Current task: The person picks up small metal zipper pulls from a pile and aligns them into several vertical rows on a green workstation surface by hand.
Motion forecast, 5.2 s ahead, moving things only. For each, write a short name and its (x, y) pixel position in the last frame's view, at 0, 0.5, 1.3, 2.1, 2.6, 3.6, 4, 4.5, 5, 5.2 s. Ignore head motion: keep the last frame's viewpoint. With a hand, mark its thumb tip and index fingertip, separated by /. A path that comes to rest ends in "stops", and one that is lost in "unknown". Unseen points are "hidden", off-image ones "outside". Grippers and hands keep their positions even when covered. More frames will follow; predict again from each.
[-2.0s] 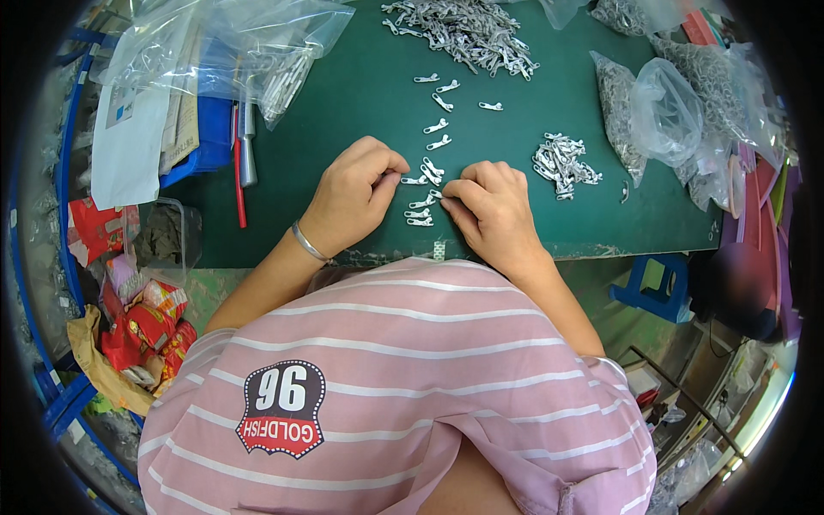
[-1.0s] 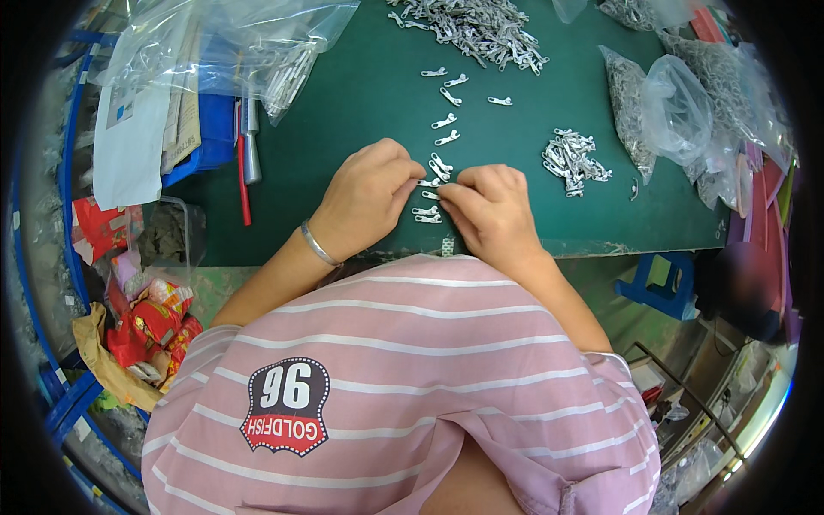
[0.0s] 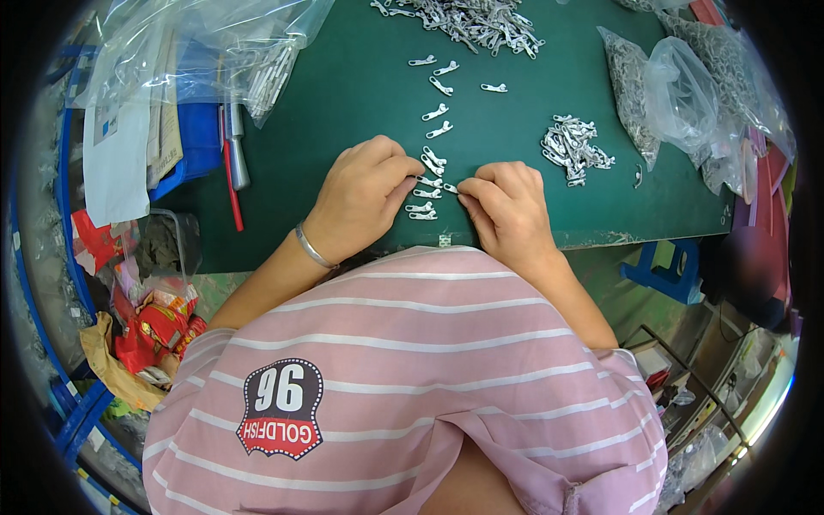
silver zipper pull: (430, 182) (439, 164) (429, 191) hidden hidden hidden hidden hidden hidden hidden
silver zipper pull: (451, 188) (452, 166) (436, 178) (428, 175) hidden hidden hidden hidden hidden hidden
silver zipper pull: (426, 193) hidden hidden (419, 189) (425, 175) hidden hidden hidden hidden hidden
silver zipper pull: (420, 207) (420, 207) (420, 207) (425, 209) (428, 207) (435, 206) (435, 206) (433, 205) (435, 211) (436, 211)
left hand: (411, 181)/(419, 170) (423, 165)/(429, 157) (412, 187)/(417, 181) (410, 217)/(411, 206) (414, 228)/(419, 217) (416, 222)/(421, 214) (415, 224)/(422, 210) (410, 209)/(416, 200) (422, 232)/(423, 209) (424, 228)/(425, 204)
right hand: (464, 198)/(463, 188) (463, 175)/(466, 164) (448, 185)/(448, 178) (441, 201)/(428, 190) (445, 194)/(434, 182) (467, 181)/(463, 174) (451, 223)/(448, 215) (443, 225)/(438, 215) (453, 215)/(443, 201) (454, 211)/(445, 196)

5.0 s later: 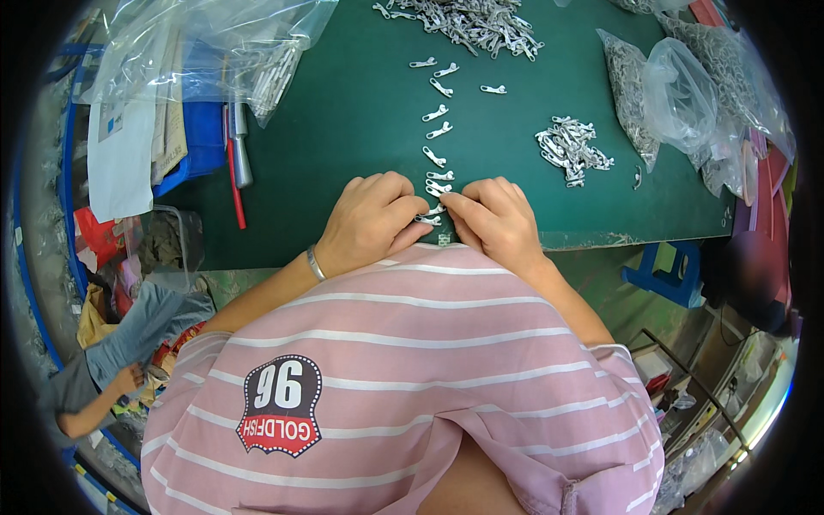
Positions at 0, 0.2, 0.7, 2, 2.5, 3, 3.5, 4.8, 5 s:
silver zipper pull: (422, 62) (422, 62) (422, 62) (422, 62) (427, 65) (431, 106) (434, 146) hidden hidden
silver zipper pull: (445, 70) (445, 70) (445, 70) (445, 70) (445, 70) (430, 90) (414, 111) hidden hidden
silver zipper pull: (435, 113) (435, 113) (435, 113) (440, 168) hidden hidden hidden hidden hidden
silver zipper pull: (439, 130) (439, 130) (439, 130) (437, 176) hidden hidden hidden hidden hidden
silver zipper pull: (440, 175) (440, 175) (436, 194) hidden hidden hidden hidden hidden hidden
left hand: (422, 232)/(423, 209) (424, 228)/(425, 204) (426, 232)/(430, 187) (421, 203)/(416, 178) (411, 93)/(415, 70) (429, 90)/(426, 83) (411, 117)/(414, 107) (402, 44)/(409, 18) (414, 72)/(430, 44)
right hand: (453, 216)/(443, 201) (454, 211)/(445, 196) (451, 198)/(444, 185) (449, 152)/(452, 146) (453, 132)/(448, 126) (458, 99)/(456, 96) (494, 113)/(489, 103) (465, 73)/(437, 46) (484, 91)/(457, 67)

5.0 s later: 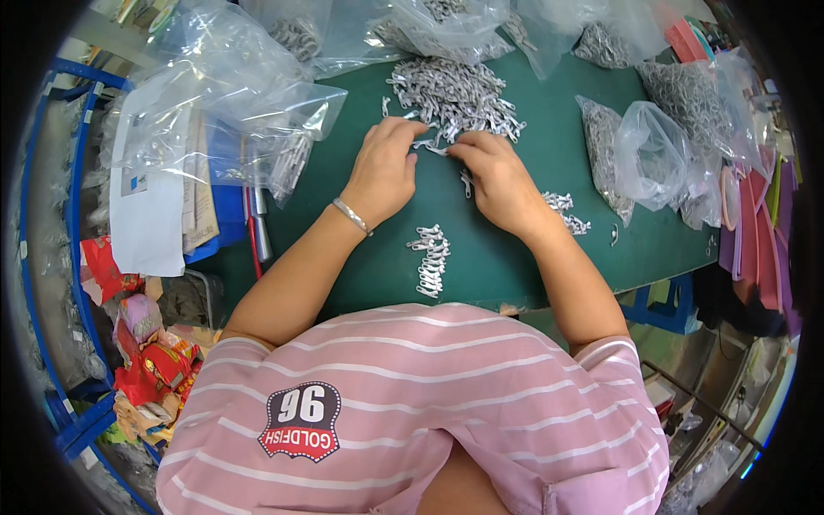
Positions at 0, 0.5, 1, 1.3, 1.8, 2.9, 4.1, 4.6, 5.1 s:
silver zipper pull: (434, 149) (449, 185) (427, 200) (431, 199) (425, 205) (427, 212) stops
silver zipper pull: hidden (466, 187) (461, 196) (458, 201) (450, 206) stops
silver zipper pull: hidden hidden hidden (467, 188) (447, 198) stops
left hand: (412, 156)/(425, 130) (432, 189)/(447, 169) (416, 190)/(421, 180) (424, 202)/(429, 192) (407, 206)/(419, 192) (407, 200)/(413, 189) (406, 204)/(410, 192) (437, 160)/(431, 152) (421, 157)/(423, 149)
right hand: (473, 173)/(449, 152) (476, 192)/(465, 176) (474, 210)/(459, 203) (472, 205)/(474, 199) (461, 214)/(462, 205) (479, 199)/(468, 191) (454, 152)/(436, 144) (463, 150)/(450, 141) (463, 160)/(461, 155)

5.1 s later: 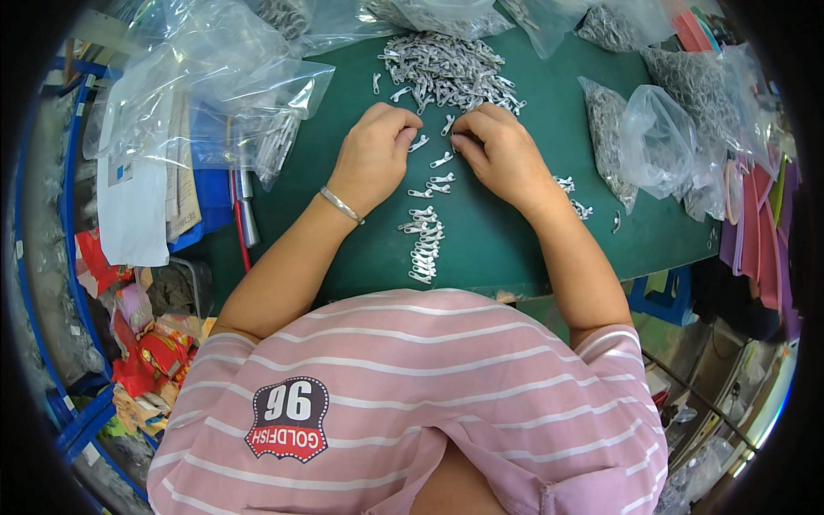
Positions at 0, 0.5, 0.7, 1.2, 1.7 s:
silver zipper pull: (418, 143) (420, 146) (420, 148) (421, 149) (420, 175)
silver zipper pull: (448, 125) (448, 125) (448, 130) (451, 144) (444, 144)
left hand: (416, 136)/(418, 128) (412, 149)/(415, 141) (412, 149)/(414, 143) (410, 150)/(415, 145) (403, 166)/(411, 157)
right hand: (460, 140)/(458, 134) (462, 150)/(453, 139) (463, 135)/(452, 124) (464, 144)/(456, 134) (450, 126)/(432, 115)

